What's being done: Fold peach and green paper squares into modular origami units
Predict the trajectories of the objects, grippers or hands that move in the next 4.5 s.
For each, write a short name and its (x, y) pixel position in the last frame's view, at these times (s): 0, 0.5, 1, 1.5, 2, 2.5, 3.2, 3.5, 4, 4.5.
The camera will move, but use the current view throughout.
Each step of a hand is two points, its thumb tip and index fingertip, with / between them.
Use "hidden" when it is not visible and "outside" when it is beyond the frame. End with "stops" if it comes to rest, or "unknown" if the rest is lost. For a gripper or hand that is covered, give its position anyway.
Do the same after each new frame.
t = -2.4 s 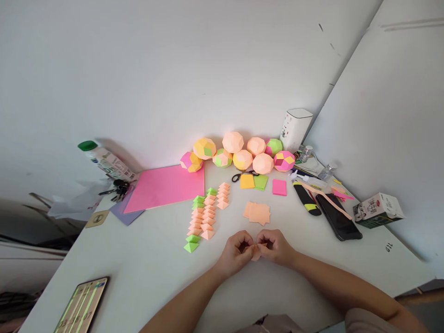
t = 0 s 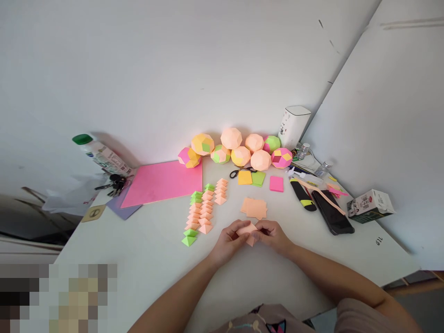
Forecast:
left hand: (248, 233)/(251, 224) (250, 234)/(255, 229) (251, 233)/(255, 231) (250, 234)/(255, 233) (249, 231)/(251, 229) (250, 232)/(248, 230) (250, 231)/(249, 236) stops
right hand: (253, 232)/(257, 238) (254, 231)/(258, 228) (254, 230)/(256, 231) (254, 230)/(255, 234) (255, 229)/(257, 231) (253, 231)/(251, 233) stops

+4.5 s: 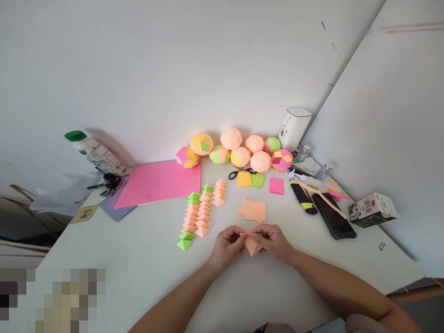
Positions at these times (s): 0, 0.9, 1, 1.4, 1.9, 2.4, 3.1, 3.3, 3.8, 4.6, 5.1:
peach paper square: (252, 243) (252, 248) (252, 248) (248, 239) (250, 240) (253, 247) (244, 232) (246, 237) stops
left hand: (248, 233)/(245, 239) (248, 238)/(245, 243) (248, 240)/(244, 243) (242, 232)/(240, 235) (238, 227)/(236, 234) (249, 234)/(244, 238) (241, 227)/(238, 222) (242, 229)/(238, 223) (248, 237)/(249, 226) stops
right hand: (252, 235)/(250, 239) (250, 239)/(249, 243) (252, 239)/(253, 244) (257, 230)/(260, 231) (255, 232)/(258, 237) (252, 237)/(255, 239) (252, 238)/(252, 236) (253, 234)/(253, 232) (253, 234)/(251, 233) (252, 236)/(248, 235) (251, 239)/(246, 235)

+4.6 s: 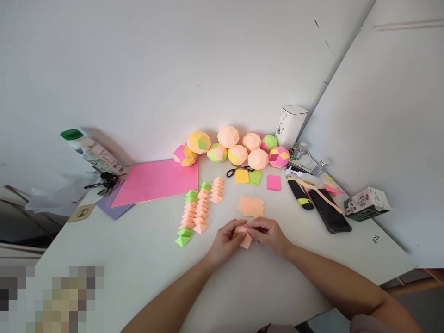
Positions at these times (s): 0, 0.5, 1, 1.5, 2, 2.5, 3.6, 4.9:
peach paper square: (243, 237) (244, 234) (245, 235) (246, 236) (246, 237) (245, 239) (248, 238) (246, 227)
left hand: (246, 232)/(248, 222) (245, 229)/(245, 222) (245, 230)/(245, 235) (245, 230)/(246, 235) (245, 231)/(246, 236) (246, 231)/(245, 236) (242, 228)/(233, 246) (243, 229)/(240, 219)
right hand: (250, 230)/(246, 230) (249, 234)/(243, 230) (249, 231)/(246, 229) (248, 230)/(247, 232) (249, 230)/(248, 230) (248, 233)/(249, 236) stops

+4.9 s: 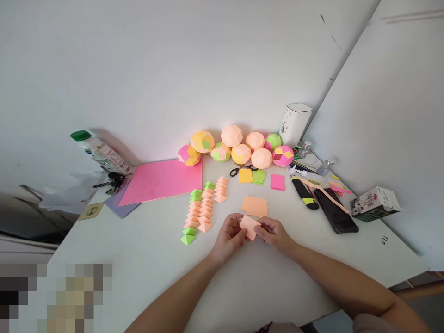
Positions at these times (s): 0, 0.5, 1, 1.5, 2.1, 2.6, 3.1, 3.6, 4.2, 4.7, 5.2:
left hand: (248, 228)/(244, 218) (248, 228)/(248, 219) (250, 231)/(249, 221) (249, 231)/(250, 220) (250, 231)/(251, 222) (250, 232)/(251, 223) (251, 232)/(252, 222) (252, 233)/(252, 221) (250, 229)/(253, 230) (249, 231)/(251, 233) (250, 231)/(252, 234)
right hand: (255, 227)/(256, 233) (256, 227)/(252, 225) (257, 226)/(252, 220) (254, 229)/(250, 225) (254, 230)/(249, 226) (254, 229)/(251, 227) (254, 229)/(251, 226) (254, 230)/(249, 228) (253, 231)/(250, 229) (252, 230)/(249, 233) (252, 230)/(251, 233)

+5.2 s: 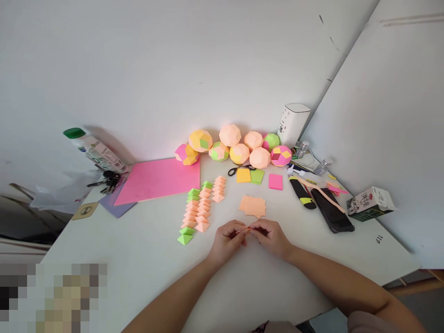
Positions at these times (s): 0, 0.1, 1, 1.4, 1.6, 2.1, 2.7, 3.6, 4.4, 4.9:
left hand: (248, 231)/(250, 233) (247, 232)/(249, 233) (249, 233)/(244, 239) (249, 231)/(240, 238) (246, 227)/(235, 239) (245, 225)/(243, 238) (243, 224)/(241, 237) (245, 227)/(244, 238) (244, 223)/(243, 235) (247, 226)/(246, 239)
right hand: (250, 229)/(248, 233) (251, 230)/(249, 233) (252, 236)/(255, 240) (252, 232)/(256, 237) (254, 231)/(257, 236) (254, 236)/(250, 237) (256, 232)/(252, 232) (254, 233)/(250, 229) (256, 235)/(247, 237) (252, 241)/(242, 243)

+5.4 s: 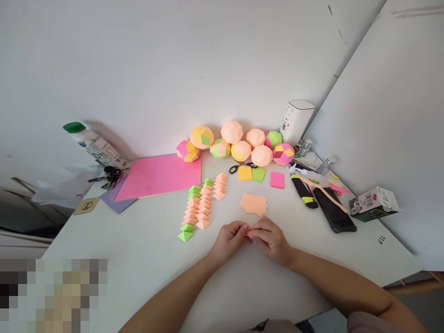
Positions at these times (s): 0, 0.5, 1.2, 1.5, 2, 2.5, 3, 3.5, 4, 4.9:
left hand: (249, 225)/(252, 233) (250, 230)/(257, 232) (252, 229)/(251, 235) (250, 229)/(250, 234) (251, 227)/(245, 235) (248, 225)/(243, 234) (247, 222)/(250, 227) (249, 227)/(251, 222) (247, 230)/(253, 224) (250, 235)/(254, 223)
right hand: (254, 235)/(246, 236) (251, 229)/(254, 229) (252, 229)/(251, 229) (253, 232)/(254, 236) (256, 231)/(261, 235) (256, 229)/(256, 228) (254, 232)/(250, 234) (253, 231)/(247, 233) (252, 230)/(250, 231) (252, 236)/(252, 237)

